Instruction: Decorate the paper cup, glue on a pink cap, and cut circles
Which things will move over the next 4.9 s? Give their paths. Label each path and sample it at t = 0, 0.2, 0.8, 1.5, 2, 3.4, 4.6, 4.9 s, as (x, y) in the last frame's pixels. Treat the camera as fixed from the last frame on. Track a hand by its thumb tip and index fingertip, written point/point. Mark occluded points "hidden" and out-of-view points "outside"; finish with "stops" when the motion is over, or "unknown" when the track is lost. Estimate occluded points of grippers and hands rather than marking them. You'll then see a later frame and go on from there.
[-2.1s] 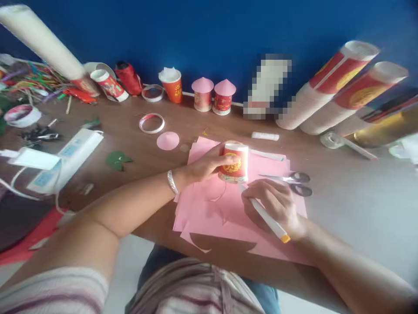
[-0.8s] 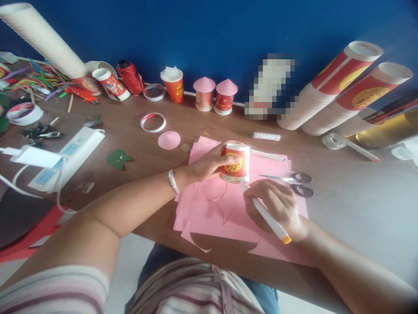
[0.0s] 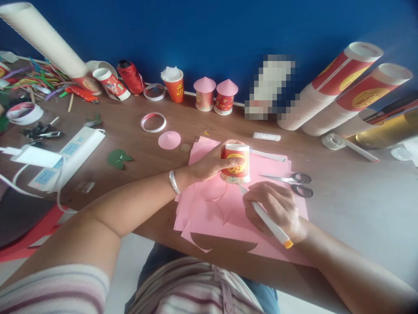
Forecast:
white marker with orange end: (268, 220) (269, 219) (271, 218) (270, 218) (271, 216) (272, 216) (263, 225) (263, 228)
left hand: (244, 160)/(243, 148) (244, 160)/(243, 147) (246, 161)/(245, 149) (244, 162)/(245, 149) (244, 163)/(245, 149) (244, 163)/(244, 149) (237, 153)/(242, 143) (245, 162)/(240, 145)
right hand: (250, 195)/(247, 204) (250, 195)/(247, 204) (254, 194)/(251, 204) (252, 194)/(248, 203) (251, 194)/(250, 202) (252, 194)/(249, 202) (245, 202)/(241, 215) (244, 205)/(241, 217)

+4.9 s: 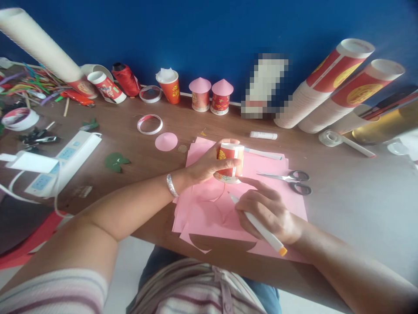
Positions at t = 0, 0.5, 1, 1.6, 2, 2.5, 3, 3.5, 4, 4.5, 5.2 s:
white marker with orange end: (261, 227) (266, 220) (264, 219) (264, 217) (264, 215) (269, 212) (267, 216) (266, 215) stops
right hand: (241, 205)/(238, 217) (247, 194)/(244, 203) (245, 194)/(242, 202) (247, 193)/(243, 200) stops

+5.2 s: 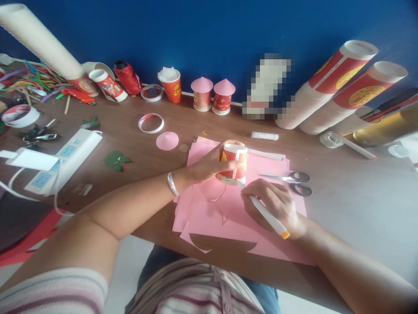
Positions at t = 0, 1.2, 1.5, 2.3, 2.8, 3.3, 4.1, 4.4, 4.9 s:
left hand: (243, 164)/(244, 150) (244, 164)/(244, 153) (244, 164)/(244, 155) (245, 165)/(245, 154) (245, 165)/(245, 154) (244, 166)/(244, 156) (244, 163)/(245, 153) (245, 164)/(245, 154) (245, 163)/(244, 159)

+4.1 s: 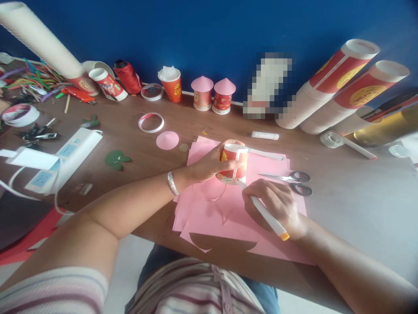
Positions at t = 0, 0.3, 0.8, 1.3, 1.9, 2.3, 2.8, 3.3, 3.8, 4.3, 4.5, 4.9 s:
left hand: (244, 163)/(245, 153) (245, 164)/(245, 154) (245, 163)/(244, 158) (244, 164)/(245, 157) (246, 165)/(243, 162) (245, 165)/(245, 154) (245, 165)/(245, 158) (244, 164)/(242, 155) (243, 163)/(242, 150) (244, 164)/(242, 155) (243, 163)/(242, 153) (242, 163)/(242, 149)

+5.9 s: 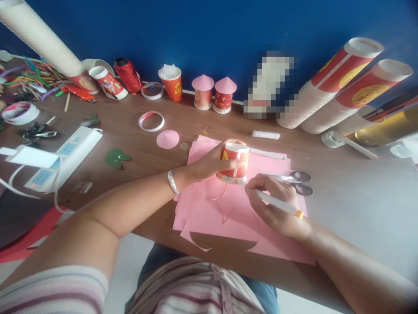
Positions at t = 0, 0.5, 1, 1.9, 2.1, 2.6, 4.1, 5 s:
white marker with orange end: (274, 201) (275, 200) (275, 198) (267, 217) (267, 216) (265, 215) (259, 223) (266, 219)
left hand: (244, 164)/(244, 149) (243, 164)/(243, 149) (243, 165)/(244, 149) (244, 163)/(244, 151) (243, 163)/(244, 151) (244, 163)/(245, 152) (237, 153)/(242, 144) (244, 161)/(245, 150)
right hand: (253, 187)/(253, 195) (253, 187)/(252, 195) (253, 187)/(251, 195) (248, 193)/(245, 202) (248, 194)/(244, 201) (247, 193)/(244, 200) (242, 201)/(238, 212) (248, 195)/(243, 201)

